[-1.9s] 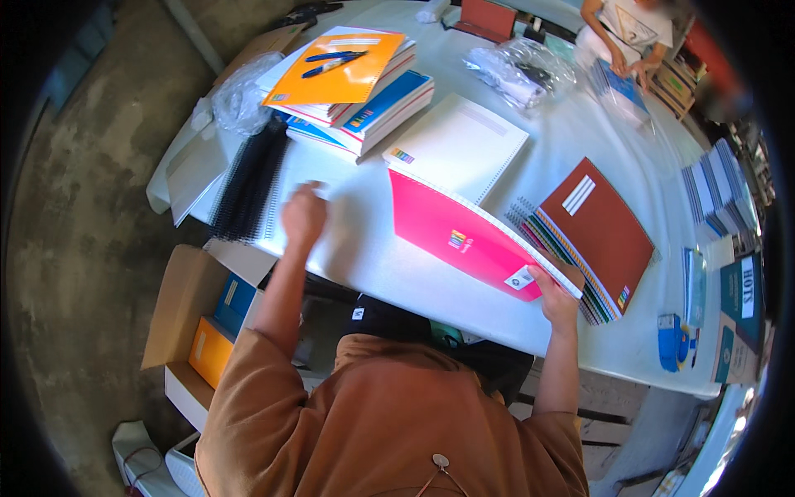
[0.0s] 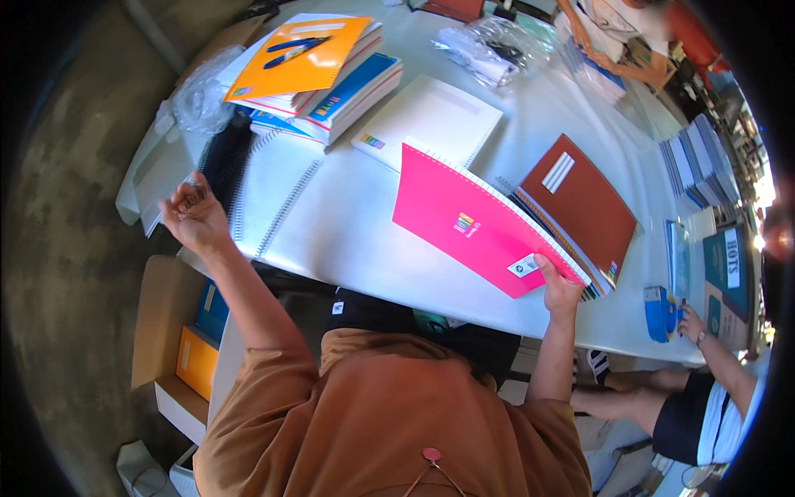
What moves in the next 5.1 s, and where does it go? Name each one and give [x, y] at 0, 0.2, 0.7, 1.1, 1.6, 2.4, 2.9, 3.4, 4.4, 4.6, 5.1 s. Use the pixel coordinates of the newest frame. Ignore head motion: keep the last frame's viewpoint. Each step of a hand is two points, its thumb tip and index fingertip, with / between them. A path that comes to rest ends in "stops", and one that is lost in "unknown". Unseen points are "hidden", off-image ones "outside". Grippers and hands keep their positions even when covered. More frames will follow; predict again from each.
pink notebook: [475, 224] [498, 233] [512, 236] [511, 235] [507, 240] [499, 249] [481, 245] [464, 254] [461, 255] [473, 241] [491, 230]
black spiral coil: [193, 198] [245, 180] [440, 148] [436, 147] [425, 142] [367, 115] [407, 145] [386, 150] [408, 172] [421, 160] [454, 134]
left hand: [163, 201]/[171, 197] [290, 123]/[317, 145] [442, 139]/[424, 150] [452, 128]/[424, 161] [444, 166]/[452, 139] [441, 188]/[455, 162] [426, 257]/[439, 175] [424, 244]/[399, 151] [434, 282]/[431, 173] [470, 262]/[482, 185] [503, 258]/[503, 173]
right hand: [538, 257]/[544, 237] [556, 266]/[562, 249] [563, 275]/[573, 258] [558, 282]/[563, 263] [560, 276]/[569, 261] [545, 294]/[546, 273] [521, 300]/[528, 281] [501, 303]/[508, 285] [494, 300]/[501, 277] [508, 284]/[516, 264] [516, 279]/[520, 252]

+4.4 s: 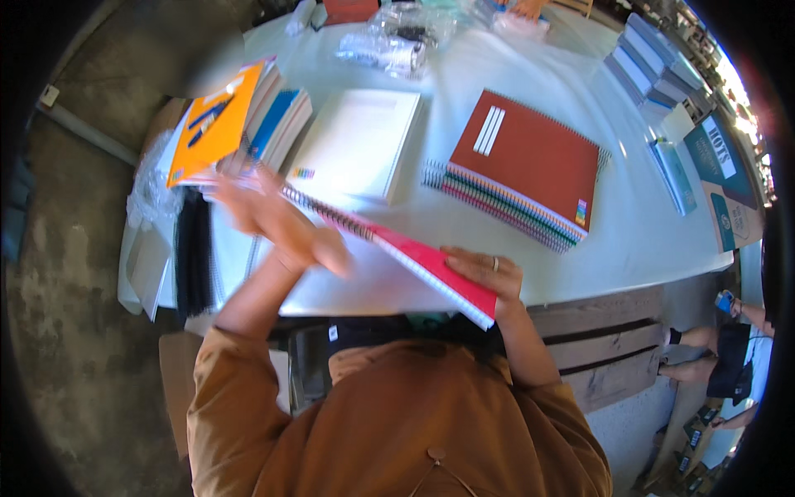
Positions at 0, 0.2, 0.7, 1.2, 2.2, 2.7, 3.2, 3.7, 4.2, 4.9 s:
pink notebook: [400, 255] [403, 238] [411, 223] [395, 235] [379, 213] [362, 222] [565, 163] [532, 149] stops
black spiral coil: [304, 203] [319, 184] [332, 148] [334, 203] [368, 190] [369, 206] [590, 137] [513, 190] [515, 192] [506, 191]
left hand: [379, 291]/[313, 198] [408, 259]/[386, 182] [438, 244]/[394, 163] [416, 327]/[412, 254] [463, 331]/[456, 234] [466, 264]/[474, 251] [434, 75]/[440, 40] [455, 141]/[448, 151] [454, 118]/[453, 136] [426, 125]/[434, 142]
right hand: [452, 287]/[447, 263] [459, 266]/[459, 244] [460, 260]/[452, 233] [434, 283]/[427, 250] [427, 262]/[433, 222] [433, 263]/[437, 248] [637, 207]/[657, 196] [583, 211]/[589, 197] [584, 210]/[593, 202] [580, 216]/[591, 205]

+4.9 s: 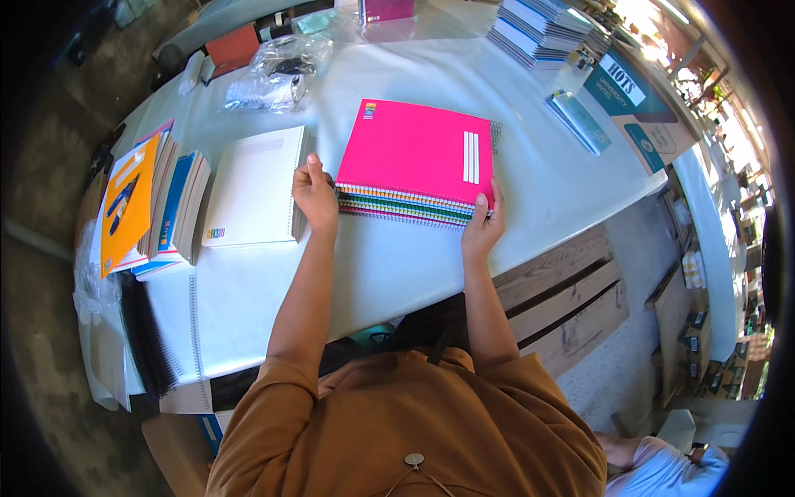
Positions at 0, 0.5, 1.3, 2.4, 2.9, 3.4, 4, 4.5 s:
left hand: [313, 156]/[325, 169] [332, 190]/[333, 182] [337, 179]/[340, 191] [332, 197]/[336, 181] [330, 196]/[335, 185] [341, 176]/[342, 170] [274, 224]/[278, 197] [271, 238]/[270, 218]
right hand: [484, 194]/[493, 180] [490, 194]/[494, 181] [492, 195]/[500, 181] [343, 192]/[336, 184] [340, 187]/[336, 176] [502, 182]/[520, 178] [505, 225]/[530, 204] [368, 265]/[373, 233]

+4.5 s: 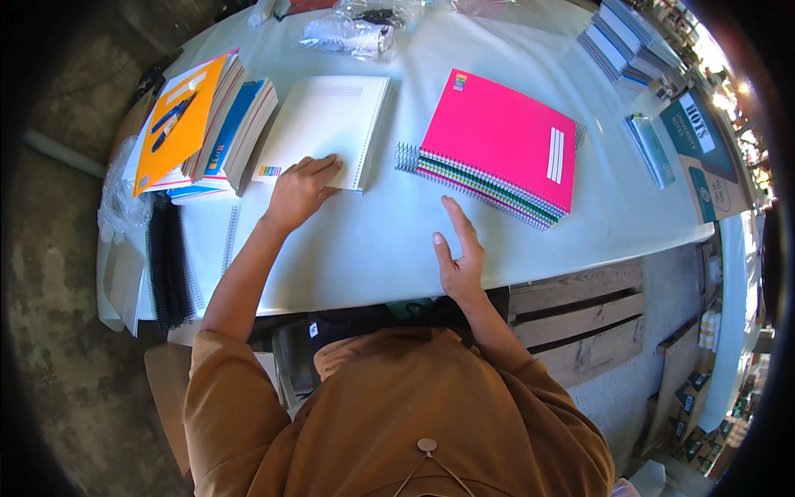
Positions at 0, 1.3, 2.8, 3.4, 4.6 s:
white notebook: [323, 129] [332, 127] [286, 95] [355, 213] [385, 195]
black spiral coil: [230, 242] [230, 242] [230, 242] [230, 242] [220, 223]
left hand: [335, 182]/[339, 161] [271, 138]/[281, 130] [227, 159]/[219, 148] [301, 237]/[302, 216] [197, 240]/[200, 224]
right hand: [437, 234]/[450, 202] [363, 86]/[369, 72] [339, 47]/[346, 41] [408, 232]/[409, 204] [449, 198]/[446, 176]

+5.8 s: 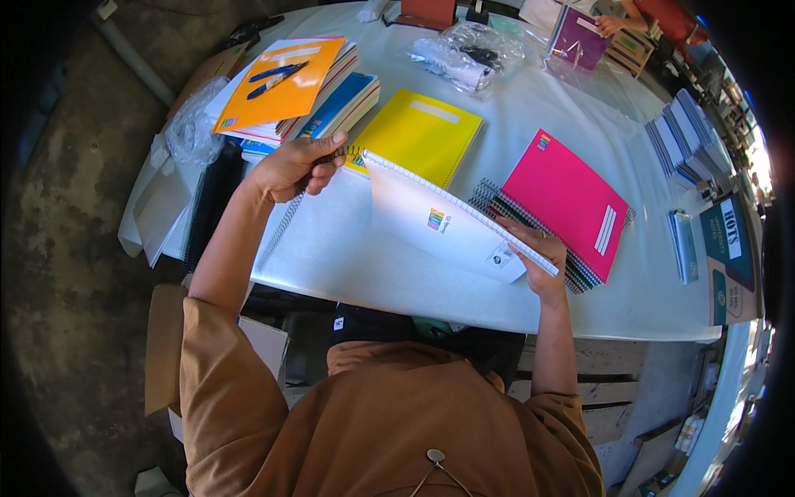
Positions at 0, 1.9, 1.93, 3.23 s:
white notebook: [447, 221] [433, 258] [429, 263] [446, 249]
black spiral coil: [296, 201] [321, 163] [315, 172] [301, 162]
left hand: [342, 135]/[329, 162] [380, 257]/[340, 173] [370, 250]/[319, 172] [395, 186]/[377, 178]
right hand: [510, 249]/[506, 230] [473, 292]/[473, 270] [468, 295]/[467, 274] [486, 270]/[486, 250]

